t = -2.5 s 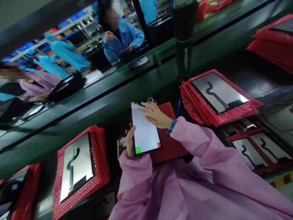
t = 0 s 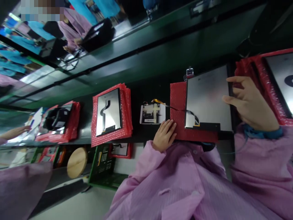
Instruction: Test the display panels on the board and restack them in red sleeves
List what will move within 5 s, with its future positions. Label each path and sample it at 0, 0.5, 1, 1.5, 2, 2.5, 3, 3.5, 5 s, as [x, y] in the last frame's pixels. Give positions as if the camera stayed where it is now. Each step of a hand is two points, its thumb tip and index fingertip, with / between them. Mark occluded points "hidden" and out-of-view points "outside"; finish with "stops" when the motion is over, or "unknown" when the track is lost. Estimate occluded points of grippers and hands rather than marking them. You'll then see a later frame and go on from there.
display panel with black flex cable: hidden [192, 106] [190, 104] [190, 104] [190, 104] [190, 104] [190, 104] [191, 106] [107, 110]
red bubble sleeve: [182, 113] [182, 113] [182, 113] [182, 113] [182, 113] [182, 113] [182, 113] [191, 110] [109, 113]
orange flex cable: [158, 101] [158, 101] [160, 103] [161, 106] [162, 106] [164, 106] [159, 99] [154, 92] [154, 92]
left hand: [175, 133]/[177, 123] [168, 123]/[172, 116] [165, 102]/[164, 103] [162, 109]/[164, 109] [163, 107]/[164, 110] [164, 106]/[164, 110] [153, 96]/[155, 91] [186, 129]/[180, 113] [94, 120]/[93, 124]

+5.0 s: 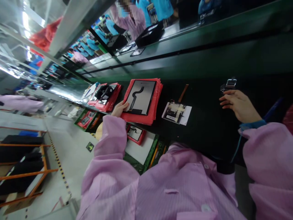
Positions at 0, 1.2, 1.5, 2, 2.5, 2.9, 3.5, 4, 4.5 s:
display panel with black flex cable: outside outside hidden [268, 139] [223, 120] [221, 117] [224, 119] [224, 119] [221, 119]
red bubble sleeve: hidden outside outside [246, 139] [219, 124] [220, 122] [224, 122] [224, 121] [221, 121]
left hand: [130, 102]/[128, 105] [283, 166]/[292, 163] outside [229, 142]/[220, 132] [186, 106]/[185, 104] [178, 119]/[170, 106] [188, 126]/[176, 115] [190, 135]/[194, 131] [185, 126]/[189, 126]
right hand: [224, 98]/[225, 94] outside outside [284, 178]/outside [237, 144]/[246, 134] [237, 141]/[248, 133] [240, 142]/[249, 134] [240, 142]/[252, 134] [242, 143]/[258, 135]

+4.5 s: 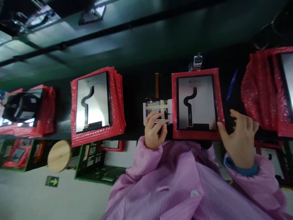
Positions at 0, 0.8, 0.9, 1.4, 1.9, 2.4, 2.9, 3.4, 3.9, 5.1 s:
orange flex cable: [157, 86] [159, 77] [161, 78] [152, 73] [160, 77] [165, 81] [168, 86] [170, 91] [172, 94] [173, 101]
left hand: [163, 121]/[167, 118] [155, 86]/[149, 69] [155, 85]/[148, 70] [156, 74]/[153, 70] [161, 74]/[163, 78] [169, 80]/[170, 84] [169, 86]/[170, 91] [170, 90]/[170, 96] [171, 93]/[171, 98] [174, 100]/[171, 104]
right hand: [218, 120]/[228, 108] [194, 90]/[199, 73] [191, 92]/[195, 75] [183, 106]/[189, 84] [186, 100]/[187, 83] [185, 102]/[187, 85] [185, 103]/[188, 84] [187, 98]/[194, 72] [182, 98]/[181, 103] [176, 103]/[174, 105]

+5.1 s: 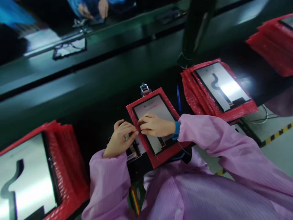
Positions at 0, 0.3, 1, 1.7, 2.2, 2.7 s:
display panel with black flex cable: [156, 123] [156, 123] [156, 123] [156, 123] [159, 124] [129, 146]
orange flex cable: [136, 132] [136, 132] [124, 132] [124, 132] [124, 132] hidden
left hand: [136, 131]/[135, 136] [137, 133]/[136, 136] [115, 147]/[115, 146] [135, 157]/[135, 145] [157, 152]/[154, 141] [108, 154]/[117, 132]
right hand: [140, 132]/[141, 133] [139, 134]/[139, 133] [143, 123]/[141, 123] [179, 137]/[179, 126] [178, 138]/[178, 125] [140, 214]/[132, 176]

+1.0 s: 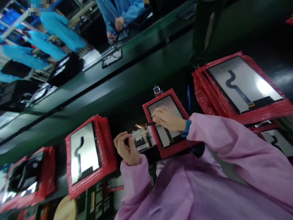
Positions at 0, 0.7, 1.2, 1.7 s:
display panel with black flex cable: [167, 121] [167, 121] [169, 121] [143, 136]
left hand: [133, 135]/[133, 134] [148, 147]/[149, 137] [165, 145]/[163, 135] [128, 138]/[134, 124]
right hand: [154, 119]/[153, 118] [187, 134]/[187, 125] [184, 135]/[187, 123] [142, 178]/[139, 153]

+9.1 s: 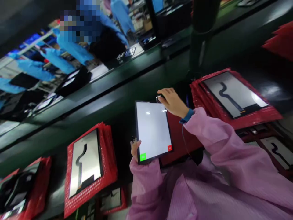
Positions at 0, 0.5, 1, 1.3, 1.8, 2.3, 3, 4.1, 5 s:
display panel with black flex cable: [153, 131] [162, 127] [164, 130] [164, 130] [164, 132] [167, 128] [169, 125] stops
red bubble sleeve: [179, 137] [179, 137] [179, 137] [179, 137] [179, 137] [179, 137] [179, 137] [179, 137] [166, 128]
orange flex cable: hidden [141, 124] [141, 124] [141, 124] [141, 124] [141, 124] [147, 125] [152, 130] [137, 125]
right hand: [159, 98]/[156, 95] [162, 111]/[153, 105] [162, 113]/[154, 109] stops

